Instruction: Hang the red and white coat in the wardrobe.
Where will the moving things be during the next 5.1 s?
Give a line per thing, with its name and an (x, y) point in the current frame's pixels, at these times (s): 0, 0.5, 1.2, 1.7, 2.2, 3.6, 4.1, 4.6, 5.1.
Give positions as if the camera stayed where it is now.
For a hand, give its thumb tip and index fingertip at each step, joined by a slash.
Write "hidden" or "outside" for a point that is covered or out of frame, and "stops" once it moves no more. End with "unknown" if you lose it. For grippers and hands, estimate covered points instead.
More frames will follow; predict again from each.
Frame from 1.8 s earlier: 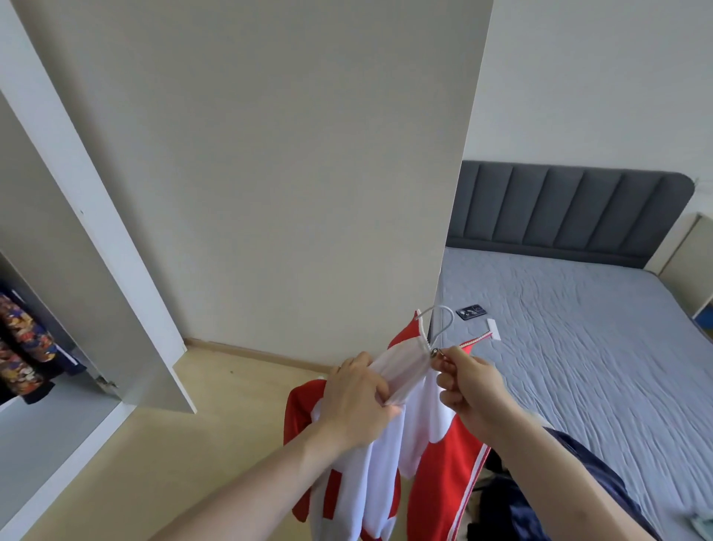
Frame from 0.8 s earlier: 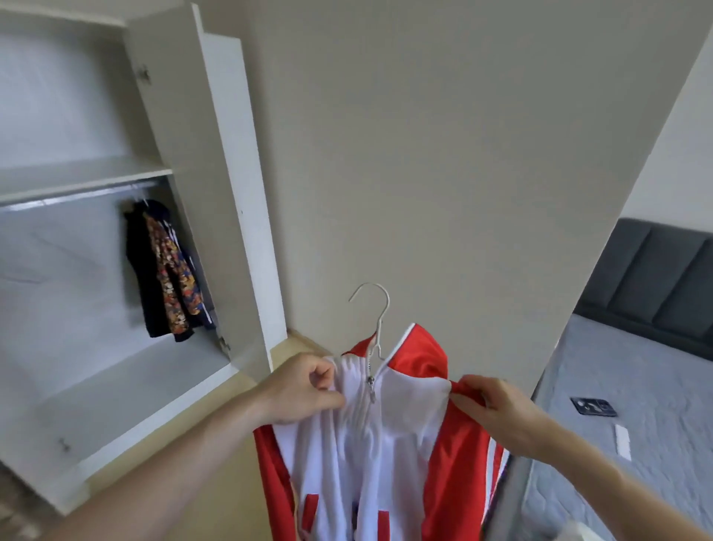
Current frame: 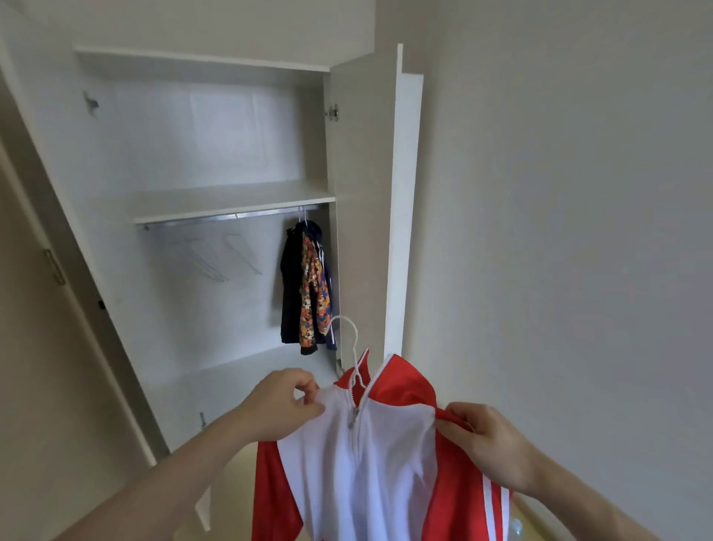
red and white coat on a hanger: (377, 463) (332, 384) (322, 311) (303, 289) (290, 288) stops
white wire hanger: (242, 252) (242, 252) (242, 252) (242, 252) (242, 252) (242, 252) (242, 252) (247, 246) (254, 241)
left hand: (321, 405)/(307, 407) (271, 336)/(269, 325) (260, 253)/(258, 245) (234, 220)/(230, 207) (237, 206)/(229, 203) (241, 202)/(232, 200) stops
right hand: (436, 419)/(473, 438) (358, 337)/(359, 354) (329, 274)/(323, 272) (301, 250)/(297, 252) (290, 246)/(288, 248) (296, 241)/(300, 241) (261, 251)/(261, 246) (254, 256)/(250, 257) (266, 257)/(262, 257)

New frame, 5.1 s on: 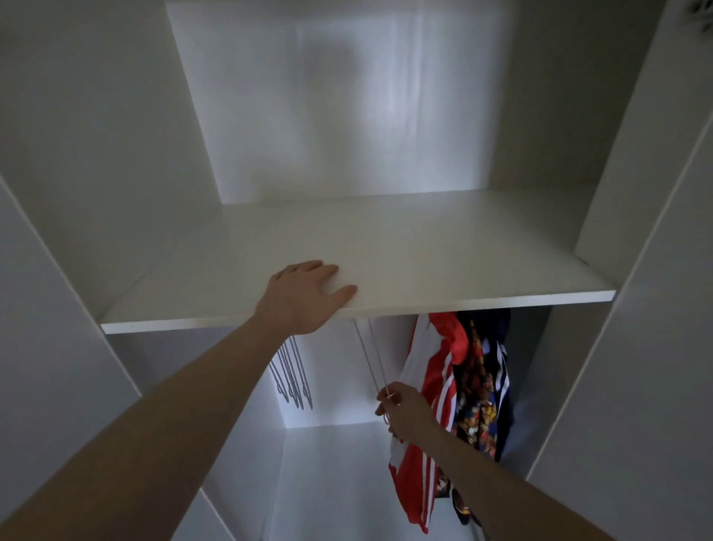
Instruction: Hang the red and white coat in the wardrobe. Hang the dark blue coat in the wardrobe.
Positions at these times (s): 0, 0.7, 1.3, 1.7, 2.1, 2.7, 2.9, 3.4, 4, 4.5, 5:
white wire hanger: (370, 355) outside hidden hidden hidden hidden hidden hidden hidden hidden hidden
left hand: (352, 284)/(333, 265) (402, 408)/(405, 380) outside unknown
right hand: (388, 400)/(379, 402) outside unknown

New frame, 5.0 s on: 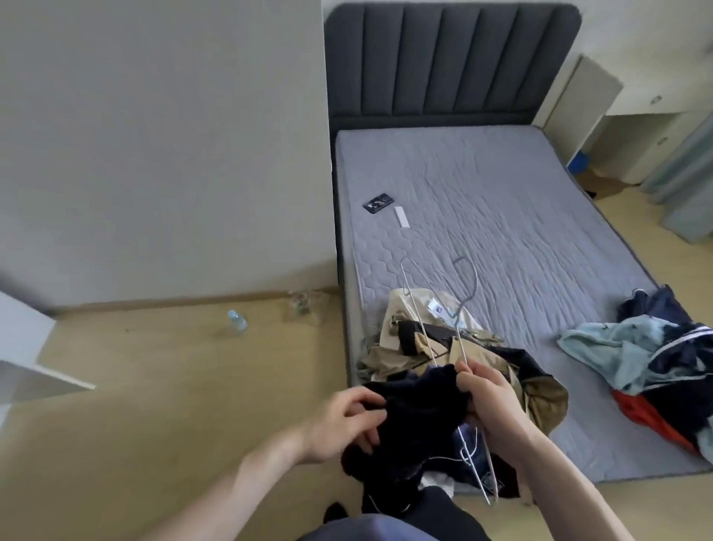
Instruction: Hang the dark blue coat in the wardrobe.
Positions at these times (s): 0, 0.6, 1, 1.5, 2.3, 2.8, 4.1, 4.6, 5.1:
dark blue velvet coat: (410, 429) (368, 420) (337, 403) (236, 416) (215, 433) (262, 427) (237, 389) (266, 378) (298, 401)
white wire hanger: (446, 351) (384, 304) (412, 326) (363, 385) (322, 392) (306, 375) (330, 317) (260, 293) (300, 297)
left hand: (387, 416)/(384, 406) (326, 374)/(331, 372) (252, 308)/(260, 323) (209, 321)/(210, 340) (155, 337)/(164, 344) (242, 325)/(275, 316) (230, 262)/(230, 273) (158, 285)/(164, 287) (237, 315)/(236, 326)
right hand: (456, 388)/(464, 380) (384, 385)/(429, 355) (424, 375)/(463, 375) (406, 368)/(406, 403) (369, 374)/(378, 409) (337, 371)/(344, 403) (354, 386)/(362, 383) (449, 346)/(452, 361) (328, 319)/(303, 320)

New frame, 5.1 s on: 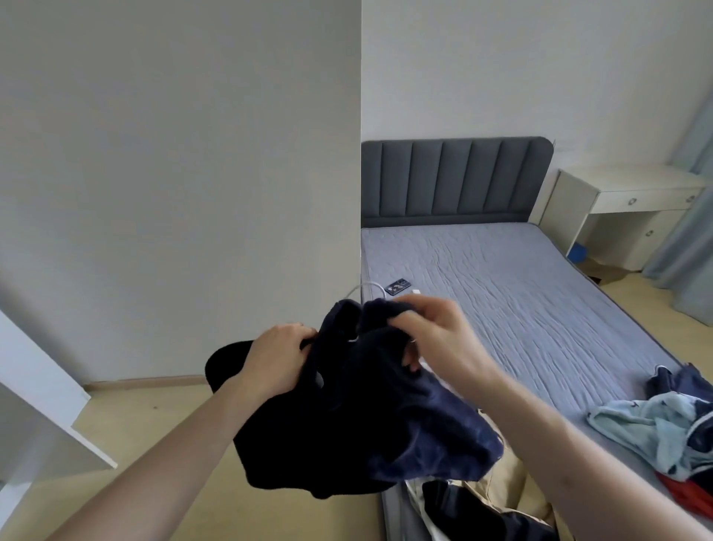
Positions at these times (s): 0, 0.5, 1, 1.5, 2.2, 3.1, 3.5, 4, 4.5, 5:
dark blue velvet coat: (356, 413) (346, 393) (349, 384) (361, 373) (229, 381) outside outside outside outside outside
white wire hanger: (359, 329) (349, 321) (322, 302) (309, 286) (136, 302) outside outside outside outside outside
left hand: (315, 340)/(311, 352) (308, 329)/(315, 340) (282, 311)/(294, 320) (286, 307)/(301, 312) (165, 410)/(170, 400) outside outside outside outside outside
right hand: (393, 320)/(378, 321) (391, 396)/(392, 395) (412, 335)/(422, 351) (398, 322)/(407, 342) (256, 328)/(270, 345) outside outside outside outside outside

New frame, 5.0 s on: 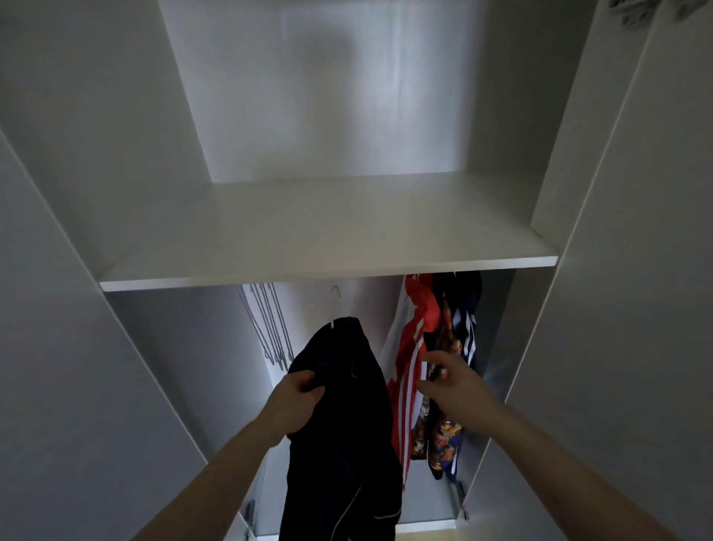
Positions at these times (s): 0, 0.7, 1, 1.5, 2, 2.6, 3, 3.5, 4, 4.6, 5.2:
dark blue velvet coat: (345, 429) (368, 377) (384, 392) (389, 394) (388, 373) (389, 388) (392, 381) (386, 372) (386, 380) (371, 346) (371, 346)
white wire hanger: (333, 321) (360, 277) (371, 291) hidden hidden hidden hidden hidden hidden hidden hidden
left hand: (321, 386)/(326, 392) (368, 335)/(367, 329) (382, 354)/(383, 347) (396, 322)/(398, 320) (396, 308)/(388, 304) (389, 334)/(391, 336) (396, 309)/(399, 310) (391, 303)/(389, 302) (389, 327)/(383, 322) (256, 369)/(257, 356) (216, 376)/(218, 361)
right hand: (420, 382)/(420, 358) (413, 357)/(420, 326) (420, 360)/(424, 329) (436, 356)/(440, 324) (442, 350)/(438, 328) (438, 344)/(434, 329) (432, 346)/(428, 326) (435, 346)/(431, 331) (424, 346)/(421, 325) (308, 359)/(308, 346) (248, 347)/(247, 349)

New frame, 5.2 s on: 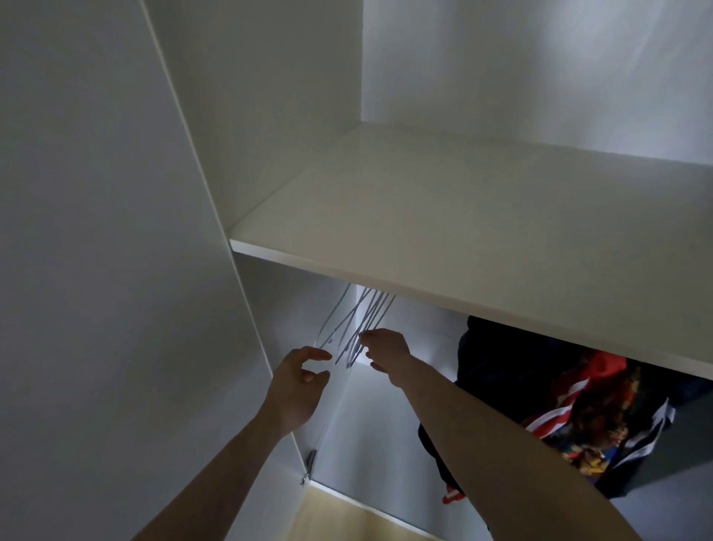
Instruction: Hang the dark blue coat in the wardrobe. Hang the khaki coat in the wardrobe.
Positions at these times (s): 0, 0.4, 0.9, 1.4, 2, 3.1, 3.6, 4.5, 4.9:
white wire hanger: (373, 323) (371, 327) (365, 310) (363, 308) (359, 317) (481, 434) hidden hidden hidden
left hand: (324, 372)/(330, 356) (313, 351)/(321, 337) (292, 345)/(309, 325) (282, 353)/(296, 325) (283, 348)/(295, 321) (394, 423)/(414, 401) outside unknown
right hand: (361, 340)/(360, 342) (367, 332)/(364, 326) (352, 319)/(365, 316) (338, 302)/(347, 300) (352, 307)/(345, 310) (523, 485)/(501, 504) unknown

